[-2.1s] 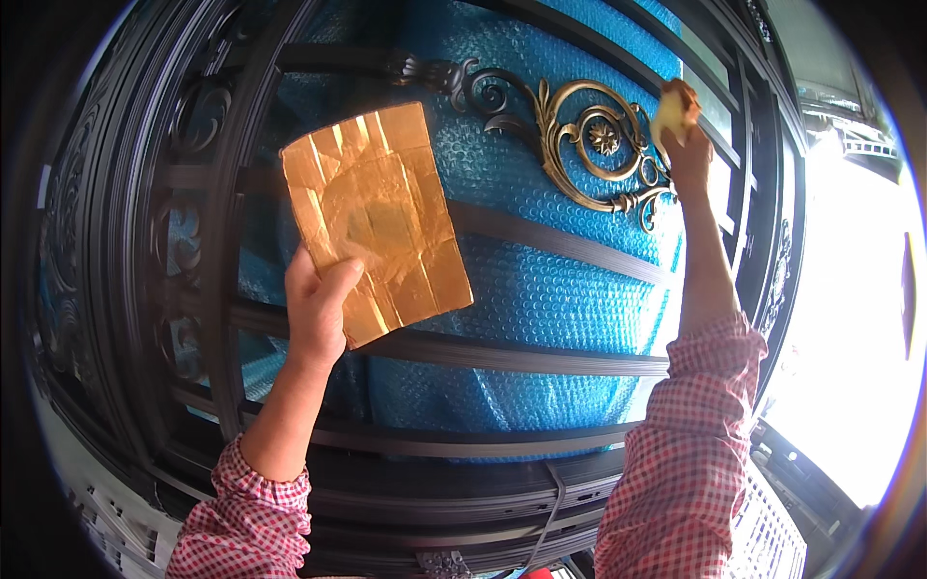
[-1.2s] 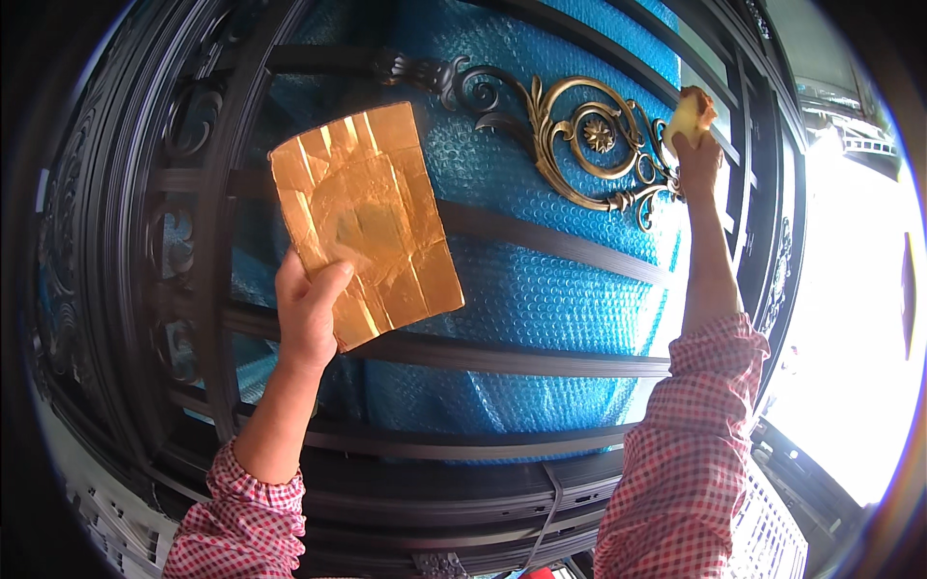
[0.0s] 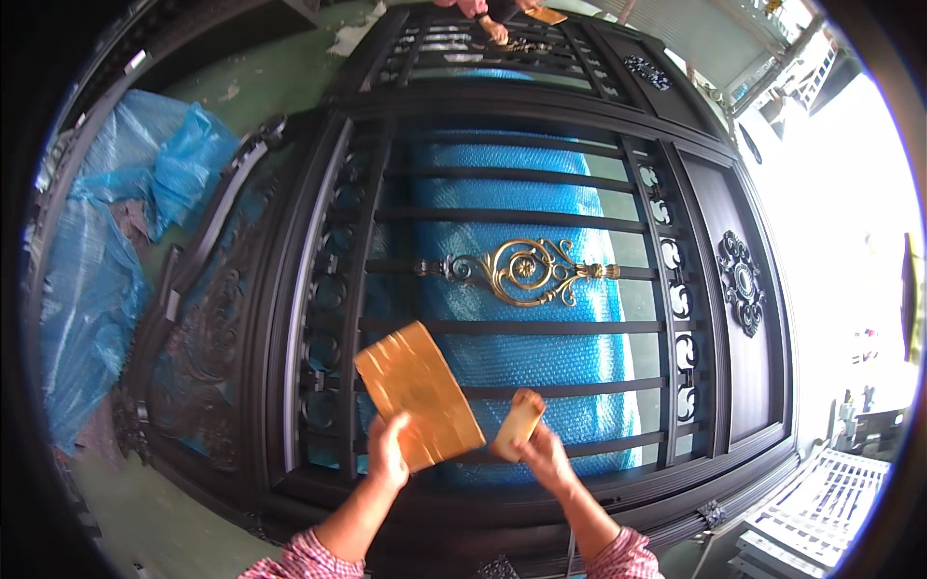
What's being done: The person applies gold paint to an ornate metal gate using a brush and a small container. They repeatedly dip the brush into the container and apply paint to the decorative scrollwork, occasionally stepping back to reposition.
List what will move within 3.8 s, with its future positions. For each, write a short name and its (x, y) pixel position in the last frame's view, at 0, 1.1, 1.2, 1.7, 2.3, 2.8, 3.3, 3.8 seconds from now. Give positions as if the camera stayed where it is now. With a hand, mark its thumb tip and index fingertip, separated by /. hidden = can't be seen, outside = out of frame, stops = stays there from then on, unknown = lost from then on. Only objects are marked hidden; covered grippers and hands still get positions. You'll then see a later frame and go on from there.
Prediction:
gold-painted cardboard palette: (419, 397) outside outside outside outside outside outside outside
left hand: (411, 413)/(417, 396) outside outside outside outside outside outside outside
right hand: (523, 440)/(523, 416) outside outside outside outside outside outside outside

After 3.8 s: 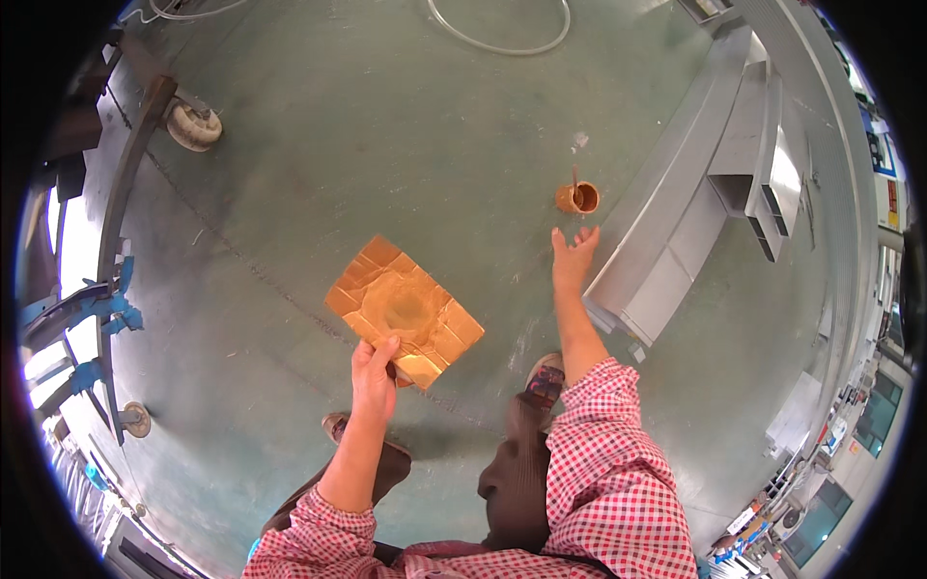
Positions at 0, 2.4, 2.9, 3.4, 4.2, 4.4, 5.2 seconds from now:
gold-painted cardboard palette: (404, 311) (434, 266) (431, 262) (431, 260) (430, 260) (427, 263) (411, 259)
small gold paint cup with stick: (577, 198) (463, 236) (464, 226) (466, 218) (465, 212) (467, 209) (530, 173)
left hand: (392, 339)/(391, 324) (427, 295)/(425, 272) (425, 292)/(422, 270) (422, 293)/(420, 268) (421, 294)/(418, 270) (418, 294)/(416, 269) (401, 289)/(403, 273)
right hand: (555, 234)/(596, 229) (470, 242)/(448, 212) (463, 235)/(442, 208) (460, 226)/(437, 207) (460, 223)/(431, 205) (453, 229)/(439, 192) (510, 183)/(536, 162)

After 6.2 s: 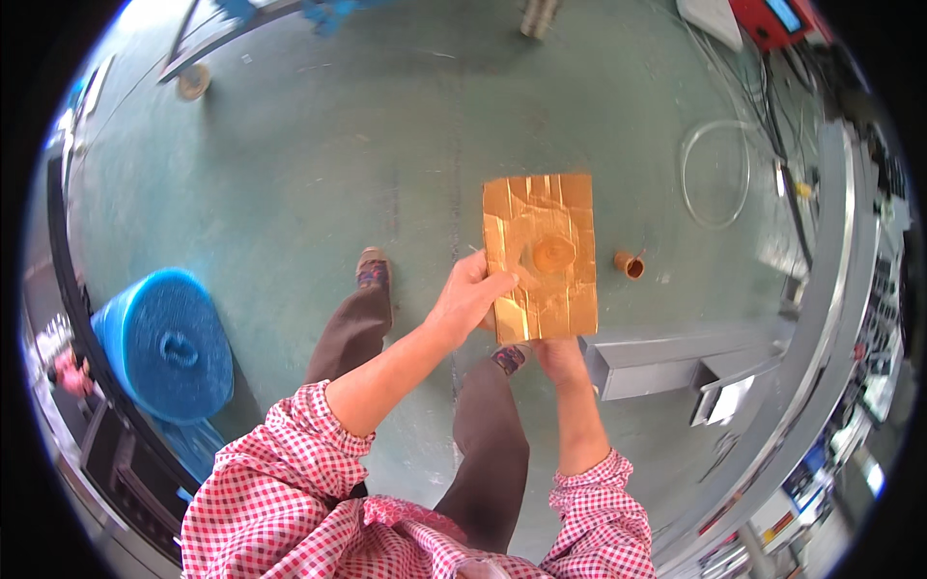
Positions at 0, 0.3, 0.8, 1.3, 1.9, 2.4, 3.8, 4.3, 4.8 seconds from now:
gold-painted cardboard palette: (540, 258) (378, 335) (153, 450) (139, 475) (132, 487) (119, 481) (109, 428) (123, 415) (134, 404)
paint-stained sponge: hidden hidden hidden (156, 463) (90, 452) (95, 464) (101, 424) (98, 388) (108, 369)
left hand: (510, 279)/(518, 270) (358, 381)/(372, 345) (167, 471)/(174, 457) (148, 488)/(149, 481) (139, 497)/(139, 491) (124, 489)/(124, 483) (113, 435)/(113, 430) (126, 421)/(127, 418) (137, 411)/(138, 407)
right hand: (532, 317)/(535, 285) (423, 413)/(438, 340) (185, 503)/(181, 458) (151, 468)/(156, 452) (88, 454)/(94, 450) (102, 470)/(98, 464) (101, 422)/(98, 421) (101, 391)/(99, 388) (110, 370)/(108, 366)

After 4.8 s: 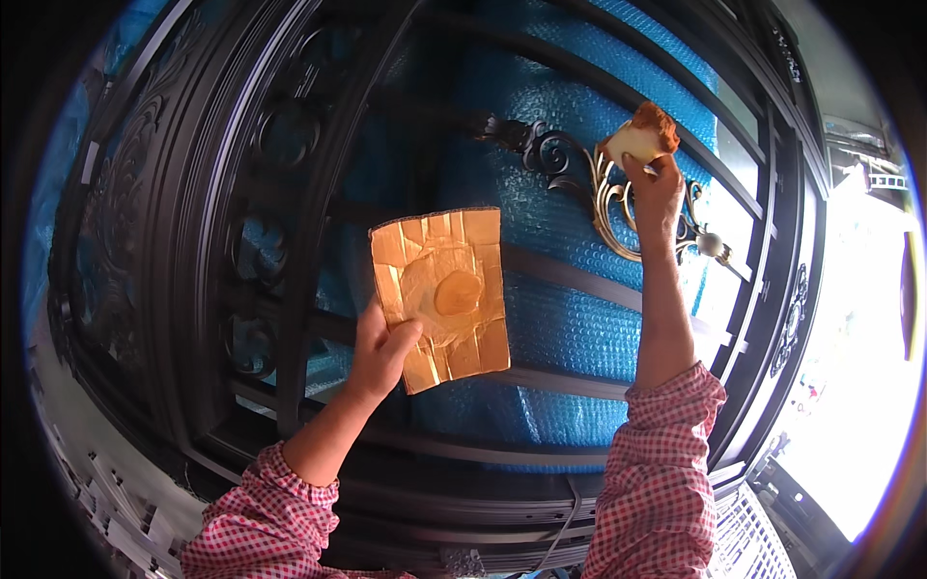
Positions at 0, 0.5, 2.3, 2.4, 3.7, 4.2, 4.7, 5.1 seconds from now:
paint-stained sponge: (639, 138) (617, 130) (546, 144) (556, 146) (572, 174) (634, 182) (601, 195) (626, 217)
right hand: (628, 157)/(639, 147) (607, 160)/(621, 146) (551, 165)/(568, 155) (560, 164)/(578, 156) (583, 196)/(594, 183) (617, 209)/(631, 197) (612, 220)/(626, 208) (620, 231)/(634, 218)

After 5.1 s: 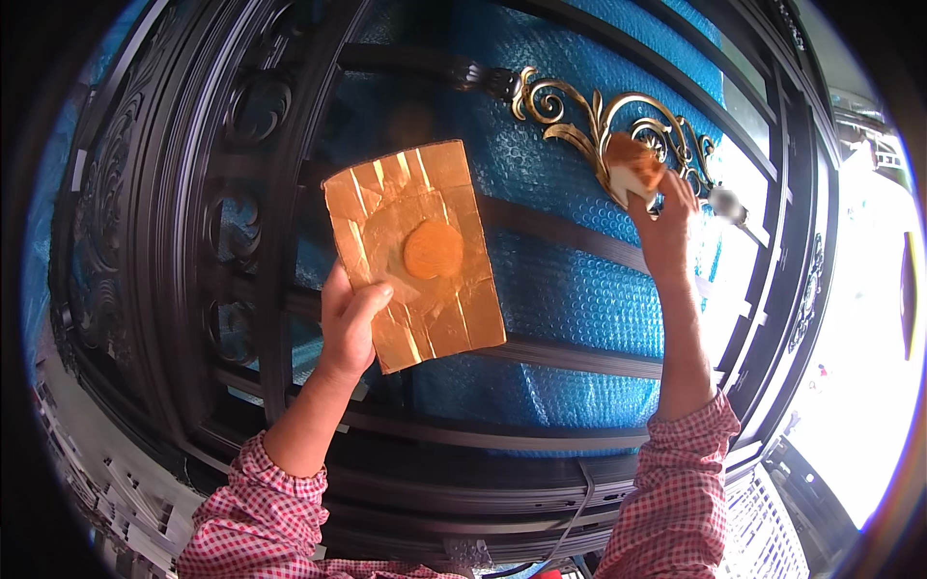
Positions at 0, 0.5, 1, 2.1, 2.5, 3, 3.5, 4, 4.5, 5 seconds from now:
gold-painted cardboard palette: (416, 253) (414, 251) (412, 250) (409, 248) (472, 255) (504, 258) (474, 233) (463, 244) stops
paint-stained sponge: (633, 169) (637, 162) (658, 209) (668, 203) (664, 243) (590, 315) (711, 200) (676, 138) (684, 150) (701, 133)
left hand: (377, 288)/(379, 239) (378, 287)/(381, 237) (372, 284)/(374, 240) (370, 282)/(373, 238) (429, 286)/(433, 240) (471, 285)/(479, 232) (439, 266)/(439, 217) (429, 279)/(430, 230) stops
right hand: (627, 186)/(641, 171) (634, 194)/(649, 176) (648, 222)/(661, 206) (656, 224)/(673, 210) (640, 255)/(660, 233) (578, 303)/(604, 276) (684, 205)/(702, 193) (667, 159)/(684, 149) (668, 170)/(682, 158) (681, 148)/(697, 137)

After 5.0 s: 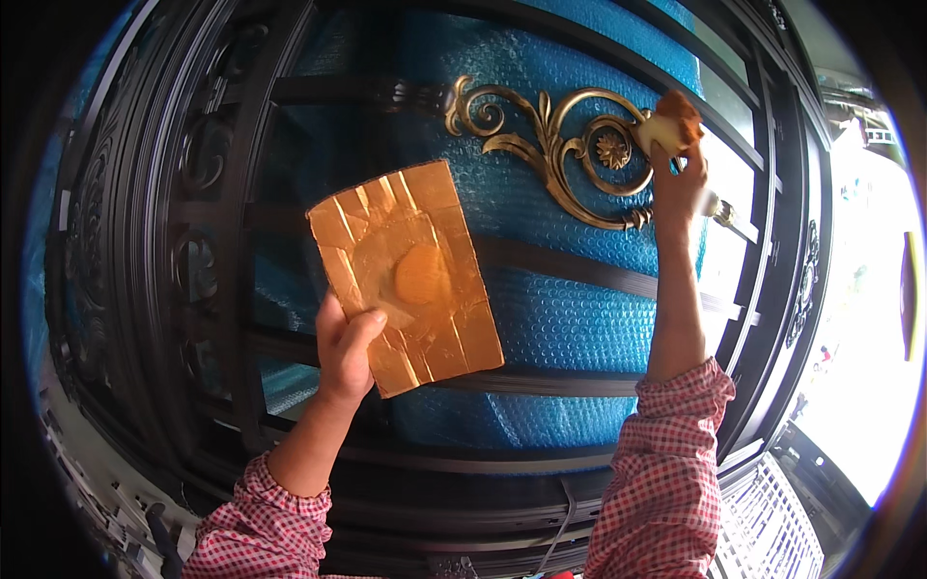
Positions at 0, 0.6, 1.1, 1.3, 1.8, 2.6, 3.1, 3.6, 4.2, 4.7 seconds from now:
gold-painted cardboard palette: (407, 276) (407, 278) (405, 276) (408, 279) (409, 277) (393, 270) (361, 277) (368, 275) (367, 279) (344, 292)
paint-stained sponge: (669, 126) (671, 131) (613, 76) (678, 113) (625, 70) (568, 92) (592, 117) (531, 70) (591, 88) (517, 63)
left hand: (373, 317)/(373, 267) (374, 317)/(373, 269) (372, 316)/(376, 264) (376, 317)/(378, 269) (378, 316)/(380, 266) (361, 313)/(361, 264) (332, 318)/(330, 268) (341, 314)/(342, 267) (340, 319)/(340, 271) (318, 333)/(318, 281)
right hand: (648, 145)/(665, 130) (650, 150)/(669, 141) (613, 104)/(634, 89) (655, 124)/(671, 109) (610, 102)/(630, 93) (566, 131)/(586, 121) (573, 140)/(590, 114) (532, 110)/(551, 85) (569, 120)/(591, 107) (506, 105)/(532, 99)

